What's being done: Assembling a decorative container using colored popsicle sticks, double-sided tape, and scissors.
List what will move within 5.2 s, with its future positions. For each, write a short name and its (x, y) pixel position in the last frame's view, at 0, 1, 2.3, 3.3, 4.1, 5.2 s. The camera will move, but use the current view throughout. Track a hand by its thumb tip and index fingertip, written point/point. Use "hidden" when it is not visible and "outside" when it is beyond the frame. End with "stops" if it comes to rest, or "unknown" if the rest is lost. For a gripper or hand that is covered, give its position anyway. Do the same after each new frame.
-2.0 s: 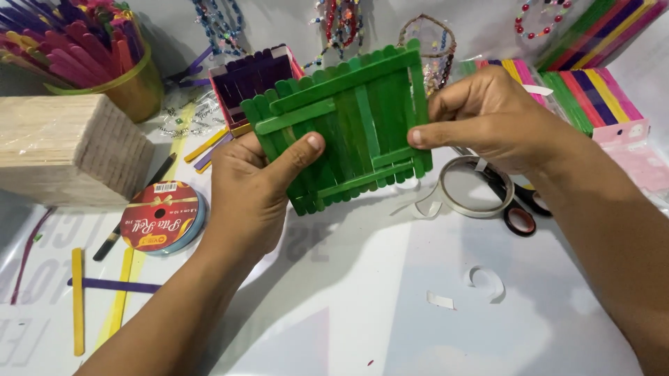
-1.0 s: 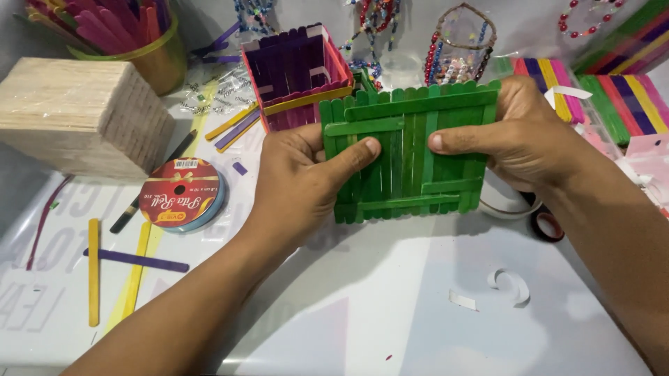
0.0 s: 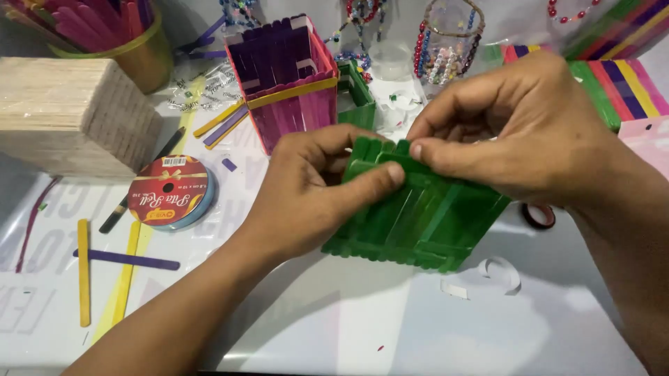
green popsicle stick panel: (413, 209) (404, 218) (412, 209) (399, 193) (401, 172) (365, 238)
left hand: (399, 175)/(395, 166) (383, 159)/(380, 175) (392, 161)/(394, 165) (394, 163)/(372, 178) (370, 137)/(359, 180) (288, 80)/(305, 97)
right hand: (410, 150)/(410, 144) (400, 167)/(397, 164) (405, 166)/(408, 174) (416, 181)/(401, 144) (438, 146)/(433, 134) (406, 168)/(396, 140)

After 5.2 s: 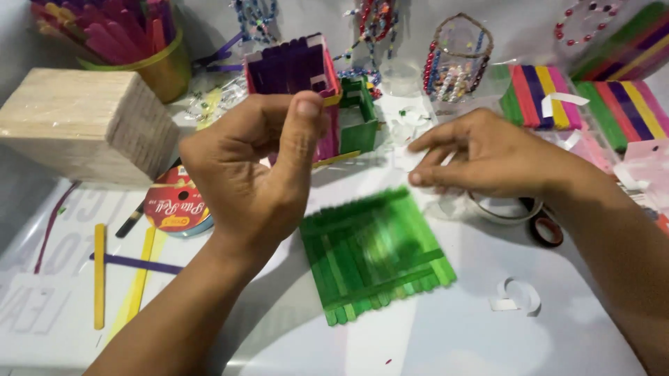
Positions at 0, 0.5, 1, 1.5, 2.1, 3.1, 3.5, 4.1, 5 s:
green popsicle stick panel: (376, 254) (374, 253) (378, 252) (341, 247) (341, 247) (341, 247) (341, 247) (333, 251) (332, 250)
multicolored popsicle stick container: (309, 88) (309, 88) (309, 88) (309, 88) (302, 103) (322, 218) (319, 231) (325, 233) (308, 233)
left hand: (308, 101)/(321, 115) (355, 273)/(349, 235) (342, 273)/(338, 234) (326, 197)/(280, 196) (284, 159)/outside (299, 274)/(215, 98) (299, 295)/(201, 111) (301, 326)/(190, 154) (286, 314)/(208, 164)
right hand: (414, 182)/(405, 154) (411, 247)/(403, 201) (414, 250)/(407, 200) (401, 215)/(386, 164) (363, 148)/(332, 56) (401, 269)/(378, 151) (396, 281)/(364, 165) (419, 301)/(371, 166) (416, 302)/(375, 174)

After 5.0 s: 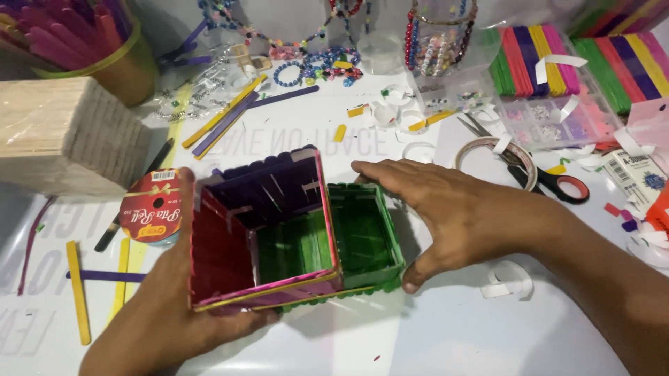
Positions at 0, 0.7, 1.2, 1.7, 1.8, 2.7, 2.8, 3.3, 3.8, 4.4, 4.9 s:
green popsicle stick panel: (319, 247) (319, 242) (303, 231) (325, 228) (322, 228) (306, 226) (312, 223) (328, 212) (335, 216) stops
multicolored popsicle stick container: (287, 234) (275, 201) (280, 202) (296, 204) (297, 202) (273, 201) (281, 197) (294, 188) (304, 187) stops
left hand: (272, 318)/(176, 171) (252, 239)/(172, 149) (243, 249)/(226, 199) (244, 289)/(185, 124) (249, 292)/(200, 126) (247, 269)/(256, 236) (250, 267)/(257, 223) (249, 274)/(248, 179) (251, 270)/(262, 201) (250, 271)/(259, 200) (255, 269)/(264, 203)
right hand: (407, 295)/(358, 165) (406, 237)/(374, 183) (384, 217)/(363, 185) (397, 294)/(363, 167) (388, 290)/(364, 165) (378, 290)/(360, 161) (372, 291)/(357, 159) (380, 266)/(360, 151) (382, 271)/(358, 169) (393, 266)/(367, 155) (391, 272)/(361, 156)

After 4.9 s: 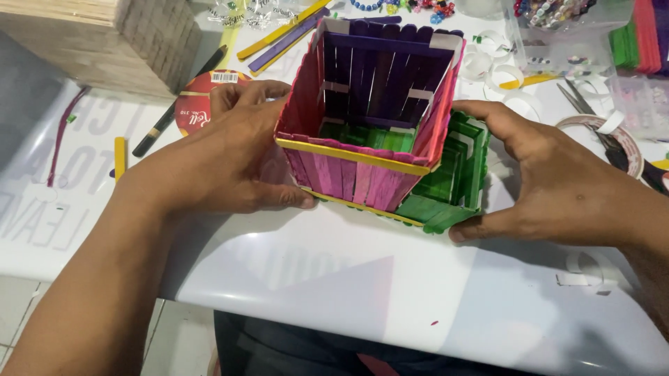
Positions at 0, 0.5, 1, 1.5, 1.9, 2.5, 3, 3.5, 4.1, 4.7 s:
green popsicle stick panel: (402, 167) (399, 167) (394, 154) (400, 154) (400, 153) (403, 155) (398, 152) (395, 162) (397, 160) (396, 156)
multicolored popsicle stick container: (380, 123) (387, 127) (405, 124) (406, 124) (396, 122) (403, 124) (400, 125) (405, 131) (408, 130) (400, 125)
left hand: (309, 206)/(330, 135) (303, 221)/(325, 68) (315, 228)/(314, 58) (327, 221)/(334, 93) (326, 218)/(328, 103) (323, 221)/(332, 109) (324, 229)/(341, 103) (333, 216)/(331, 82) (346, 221)/(332, 142) (306, 185)/(267, 32)
right hand: (455, 238)/(444, 104) (466, 229)/(456, 89) (480, 225)/(460, 81) (482, 210)/(458, 83) (483, 209)/(464, 75) (479, 213)/(456, 85) (477, 206)/(454, 78) (475, 181)/(468, 63) (466, 167)/(455, 115) (477, 186)/(471, 72)

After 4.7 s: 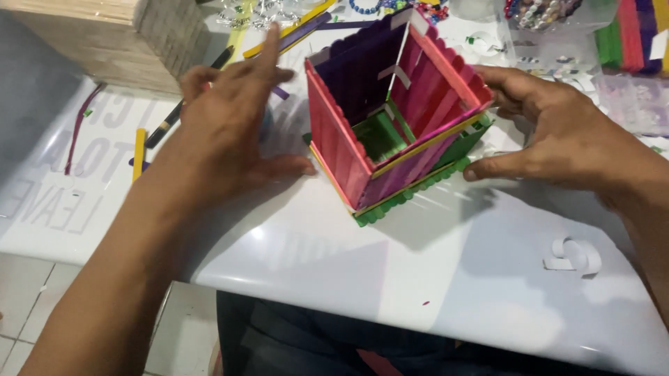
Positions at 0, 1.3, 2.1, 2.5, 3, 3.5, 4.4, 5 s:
green popsicle stick panel: (393, 148) (390, 143) (389, 143) (383, 141) (383, 140) (383, 141) (388, 182) (390, 181)
multicolored popsicle stick container: (397, 119) (388, 118) (389, 116) (385, 114) (382, 118) (388, 124) (408, 157) (400, 156)
left hand: (308, 177)/(274, 31) (363, 224)/(291, 81) (368, 232)/(294, 84) (357, 224)/(293, 82) (329, 225)/(281, 105) (310, 174)/(340, 91) (339, 246)/(345, 60) (330, 246)/(342, 163)
right hand: (470, 177)/(464, 70) (464, 171)/(454, 89) (474, 172)/(457, 85) (476, 181)/(452, 88) (473, 177)/(457, 83) (466, 161)/(460, 78) (464, 212)/(449, 88) (453, 196)/(443, 121)

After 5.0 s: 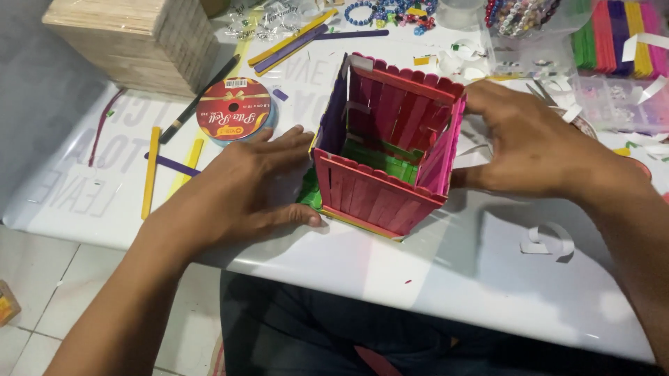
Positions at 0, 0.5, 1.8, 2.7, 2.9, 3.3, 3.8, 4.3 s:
green popsicle stick panel: (376, 171) (376, 169) (377, 166) (381, 159) (387, 153) (385, 158) (386, 154) (372, 154)
multicolored popsicle stick container: (385, 148) (377, 148) (394, 145) (400, 141) (395, 135) (372, 133) (380, 135) (366, 126)
left hand: (320, 227)/(333, 154) (327, 226)/(328, 194) (346, 232)/(341, 216) (375, 246)/(326, 63) (380, 229)/(321, 50) (357, 236)/(366, 171) (363, 233)/(371, 174) (310, 183)/(288, 53)
right hand: (436, 186)/(428, 119) (438, 152)/(426, 133) (427, 162)/(422, 140) (440, 220)/(407, 115) (446, 219)/(411, 101) (435, 167)/(429, 73) (424, 158)/(406, 90) (440, 174)/(423, 93)

